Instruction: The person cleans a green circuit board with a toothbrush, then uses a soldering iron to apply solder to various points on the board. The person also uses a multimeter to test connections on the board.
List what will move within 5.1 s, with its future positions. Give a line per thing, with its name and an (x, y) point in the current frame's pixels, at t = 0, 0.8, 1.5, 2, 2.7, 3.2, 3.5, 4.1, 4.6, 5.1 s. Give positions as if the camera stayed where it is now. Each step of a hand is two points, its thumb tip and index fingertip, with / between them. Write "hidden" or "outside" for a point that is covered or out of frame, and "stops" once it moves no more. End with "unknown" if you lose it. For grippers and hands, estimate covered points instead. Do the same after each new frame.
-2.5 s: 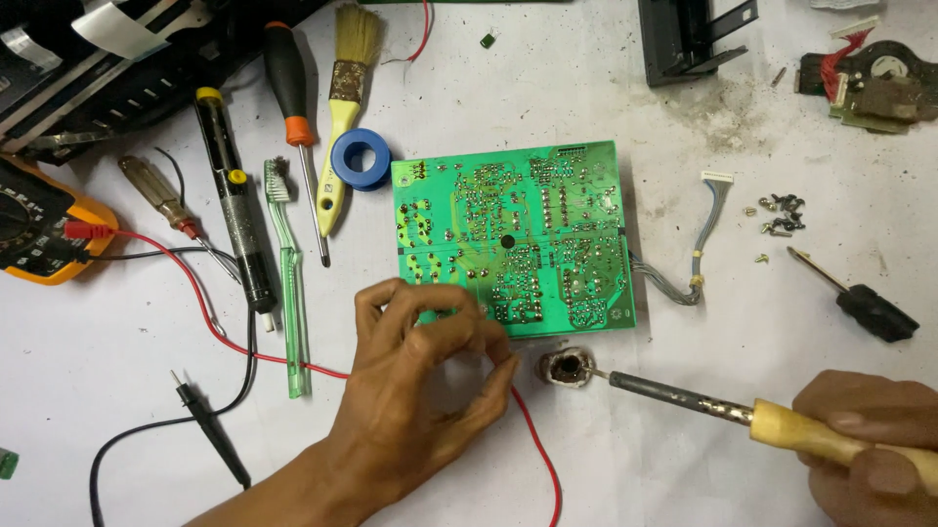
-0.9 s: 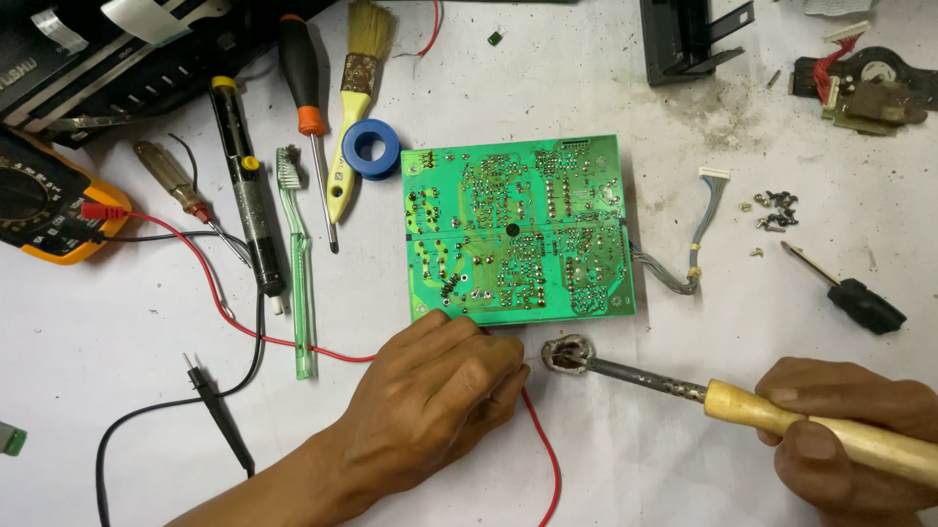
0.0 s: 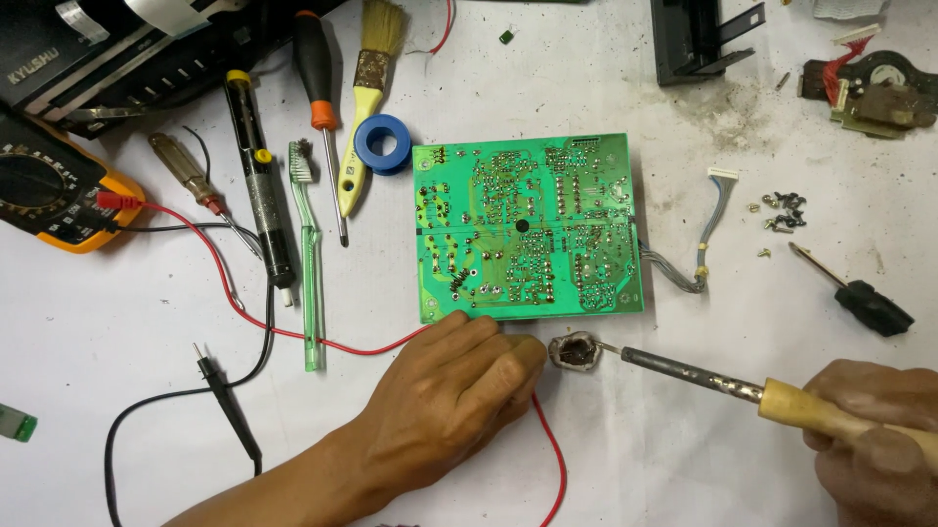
soldering iron with wooden handle: (774, 400) (776, 398) (778, 400) (778, 400) (796, 375) (767, 348) (770, 356) (762, 364) (759, 358) (754, 359)
short thin solder wire: hidden (571, 345) (573, 352) (570, 357) (550, 321) (570, 287) (562, 282) stops
left hand: (530, 360)/(531, 360) (543, 371)/(557, 369) (541, 374)/(557, 371) (538, 357)/(536, 359) (523, 320)/(505, 304) (542, 289)/(516, 276) (531, 283)/(505, 271) (532, 288)/(506, 273) stops
right hand: (821, 418)/(825, 452) (878, 438)/(853, 375) (881, 443)/(853, 386) (888, 420)/(861, 392) (863, 397)/(847, 419) (858, 382)/(821, 405) (833, 399)/(852, 358) (847, 387)/(788, 398) (857, 376)/(826, 376) (836, 372)/(790, 413)

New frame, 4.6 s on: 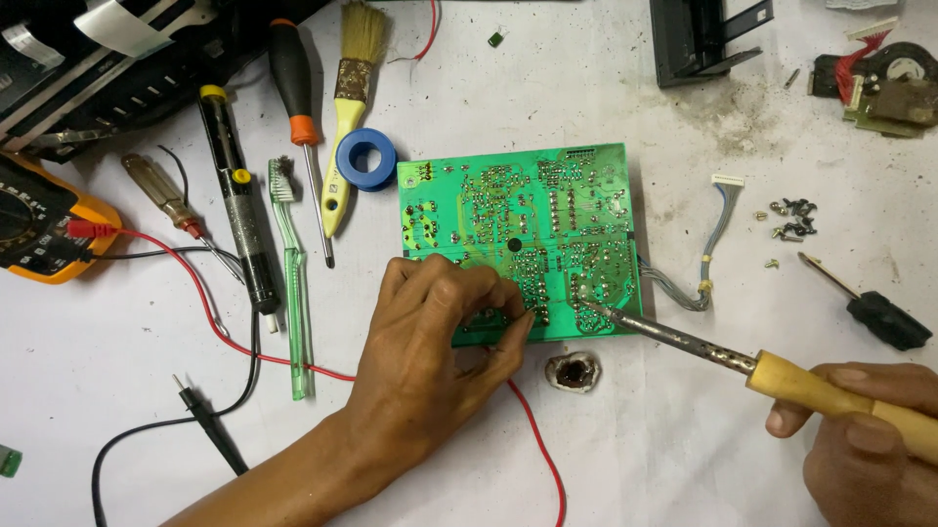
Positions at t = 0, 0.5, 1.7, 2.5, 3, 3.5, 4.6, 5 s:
right hand: (871, 395)/(837, 390) (848, 387)/(798, 429) (861, 383)/(791, 456) (872, 417)/(842, 386) (866, 385)/(799, 454) (870, 411)/(832, 389) (860, 391)/(802, 447) (864, 388)/(826, 398)

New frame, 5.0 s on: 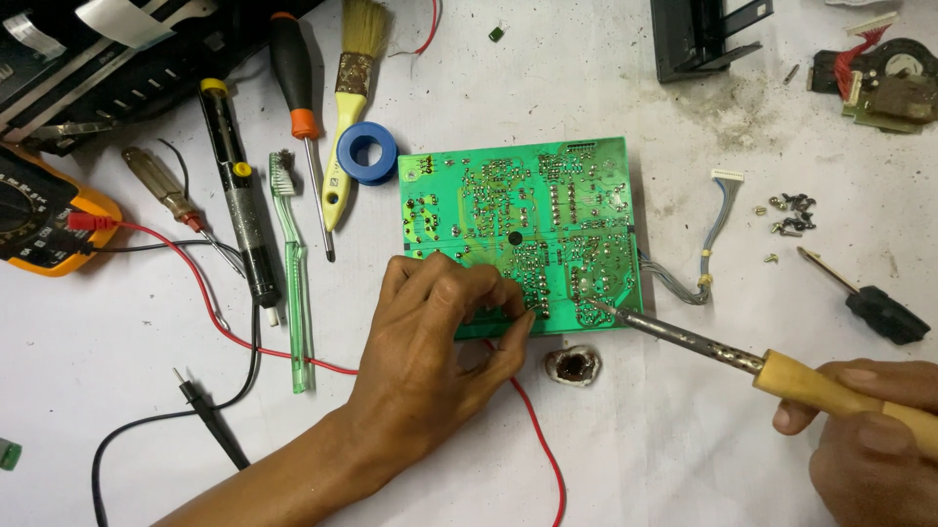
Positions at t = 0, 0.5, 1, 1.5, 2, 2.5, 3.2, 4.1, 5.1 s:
left hand: (525, 312)/(502, 295) (528, 310)/(505, 295) (523, 309)/(497, 297) (523, 311)/(496, 296) (521, 309)/(494, 298) (520, 323)/(490, 315) (523, 319)/(494, 306) stops
right hand: (864, 384)/(825, 394) (852, 380)/(786, 421) (867, 390)/(825, 404) (861, 381)/(799, 446) (859, 380)/(790, 425) (897, 399)/(838, 387) (879, 385)/(801, 451) (874, 396)/(817, 395) (888, 401)/(831, 386)

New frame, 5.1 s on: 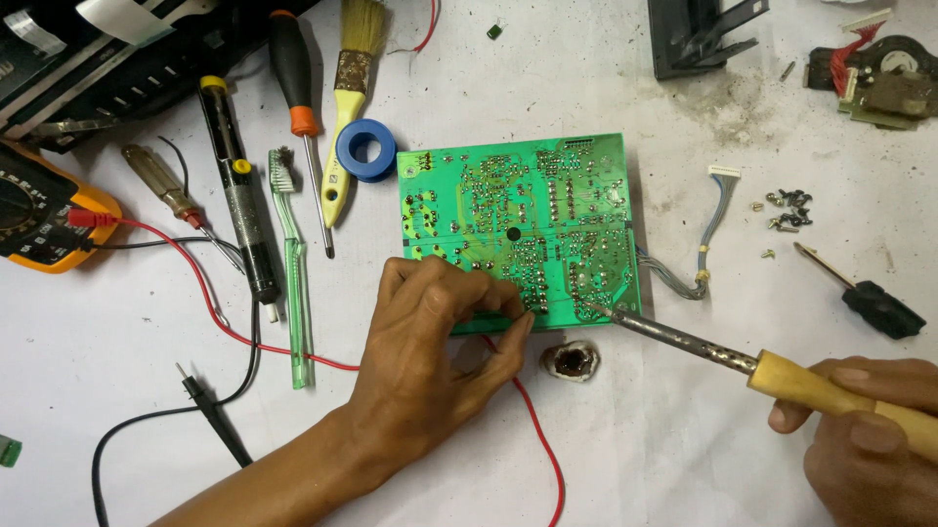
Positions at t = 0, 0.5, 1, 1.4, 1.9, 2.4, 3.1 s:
soldering iron with wooden handle: (767, 372) (759, 368) (772, 369) (782, 395) (738, 399) (768, 396) (782, 398)
short thin solder wire: (553, 305) (551, 305) (550, 306) (534, 329) hidden hidden hidden
left hand: (526, 313)/(493, 300) (525, 313)/(492, 301) (522, 312)/(488, 304) (513, 338)/(475, 324) (517, 358)/(497, 341) (527, 369)/(515, 355) (528, 363)/(522, 359)
right hand: (882, 397)/(826, 383) (867, 385)/(816, 412) (895, 423)/(861, 366) (899, 405)/(838, 434) (823, 407)/(800, 387) (861, 404)/(844, 404) (892, 413)/(864, 402)

